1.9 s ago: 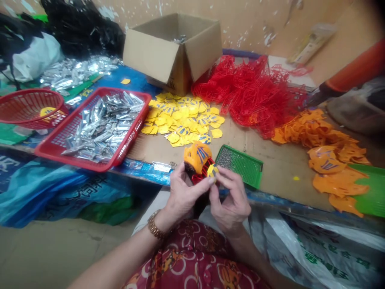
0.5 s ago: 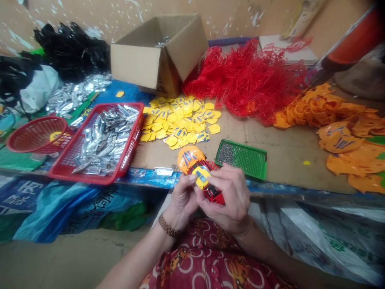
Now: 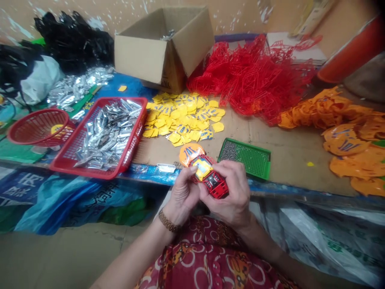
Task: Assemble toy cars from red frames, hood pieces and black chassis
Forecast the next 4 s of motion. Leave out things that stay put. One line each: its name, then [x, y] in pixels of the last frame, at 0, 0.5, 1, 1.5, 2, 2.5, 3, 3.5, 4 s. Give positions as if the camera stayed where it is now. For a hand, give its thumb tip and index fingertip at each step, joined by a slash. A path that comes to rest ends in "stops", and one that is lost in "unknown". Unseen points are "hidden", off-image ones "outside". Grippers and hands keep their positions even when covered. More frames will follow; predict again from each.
left hand: [200, 167]/[199, 153] [204, 166]/[199, 155] [206, 169]/[198, 156] [200, 166]/[196, 155] [205, 168]/[198, 167] [204, 168]/[198, 156] [202, 167]/[196, 152] [204, 167]/[198, 156] [206, 171]/[200, 156]
right hand: [202, 182]/[212, 169] [207, 179]/[215, 170] [208, 177]/[210, 163] [209, 176]/[213, 166] [208, 177]/[212, 167] [206, 176]/[210, 167] [202, 178]/[208, 166] [202, 178]/[210, 166] [210, 180]/[214, 163]

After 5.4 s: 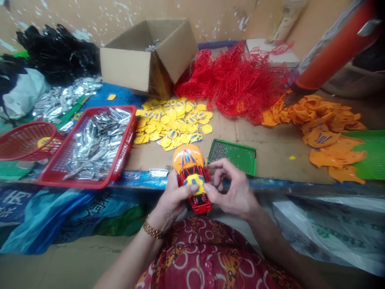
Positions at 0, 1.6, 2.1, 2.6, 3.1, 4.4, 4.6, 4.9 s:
red toy car with orange hood: [192, 178] hidden [220, 219] [213, 199] [205, 193] [210, 189] [211, 186] [212, 184]
yellow roof piece with blue markings: [196, 184] hidden [220, 234] [213, 206] [206, 196] [211, 190] [212, 186] [213, 185]
orange electric screwdriver: [334, 56] outside hidden hidden hidden [359, 78] [356, 80] [367, 77]
right hand: [204, 186]/[209, 172] [328, 51]/[335, 44] [318, 110]/[320, 80] [373, 57]/[357, 60] [315, 69]/[328, 65] [284, 103]/[277, 110] [280, 105]/[276, 112] [280, 107]/[288, 102]

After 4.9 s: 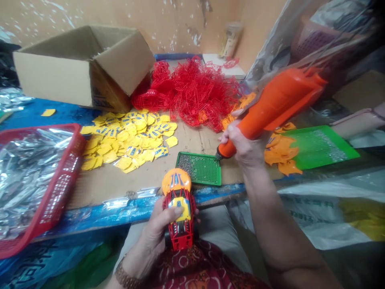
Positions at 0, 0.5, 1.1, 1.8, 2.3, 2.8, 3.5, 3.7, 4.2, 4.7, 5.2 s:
red toy car with orange hood: [179, 209] [187, 205] [183, 206] [183, 206] [183, 208] [182, 205] [178, 199] stops
yellow roof piece with blue markings: [180, 209] [190, 206] [188, 205] [188, 207] [187, 208] [185, 207] [181, 199] [181, 200] [181, 200] [182, 197] [182, 195]
orange electric screwdriver: [272, 109] [291, 129] hidden [267, 202] hidden [319, 110] [293, 111] [291, 112] [289, 113] [284, 115] [291, 110]
left hand: [185, 207]/[188, 197] [196, 208]/[190, 194] [193, 205]/[186, 190] [194, 206]/[187, 191] [195, 207]/[188, 194] [189, 216]/[183, 194] [187, 205]/[183, 187] [188, 205]/[184, 189] [188, 205]/[184, 189] [188, 204]/[183, 189] [185, 204]/[181, 187]
right hand: [227, 123]/[234, 117] [271, 120]/[265, 137] unknown

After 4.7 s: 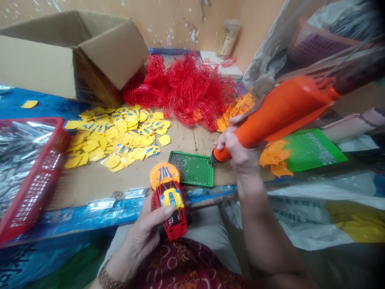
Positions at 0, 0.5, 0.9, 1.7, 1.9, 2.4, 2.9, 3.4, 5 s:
red toy car with orange hood: [168, 201] [168, 199] [165, 195] [163, 197] [164, 198] [164, 202] [163, 199] [161, 195] [164, 198]
yellow roof piece with blue markings: [171, 199] [171, 197] [167, 192] [167, 194] [167, 195] [167, 198] [166, 196] [164, 194] [169, 196]
orange electric screwdriver: [277, 116] [283, 112] [269, 159] hidden hidden [255, 189] [266, 176] [296, 110] hidden
left hand: [177, 207]/[174, 190] [172, 206]/[171, 188] [168, 200]/[168, 182] [171, 200]/[166, 179] [170, 200]/[166, 183] [169, 204]/[167, 188] [166, 203]/[167, 187] [165, 199]/[165, 183] [165, 200]/[167, 184]
right hand: [224, 132]/[235, 121] [226, 129]/[238, 121] [274, 142]/[279, 164] unknown

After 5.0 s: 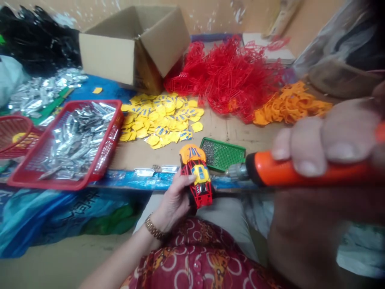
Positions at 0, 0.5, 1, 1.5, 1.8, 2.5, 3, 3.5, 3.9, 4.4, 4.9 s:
red toy car with orange hood: [196, 174] [197, 176] [203, 183] stops
left hand: [199, 174]/[198, 164] [199, 176]/[200, 162] [197, 176]/[204, 171] [197, 177]/[206, 170] [198, 176]/[205, 172] [199, 180]/[209, 171] [199, 181]/[210, 170] [199, 181]/[209, 169] [199, 180]/[209, 169] [199, 184]/[208, 168] [197, 179]/[209, 171]

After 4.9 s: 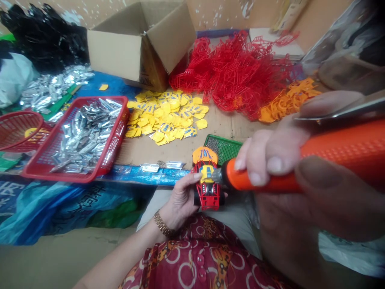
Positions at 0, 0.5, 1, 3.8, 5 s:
red toy car with orange hood: [207, 177] [207, 177] [207, 177] [206, 177] [200, 171]
orange electric screwdriver: hidden hidden hidden [355, 143] [346, 100]
left hand: [202, 176]/[213, 168] [205, 179]/[214, 168] [205, 179]/[211, 165] [199, 177]/[209, 168] [194, 172]/[194, 167]

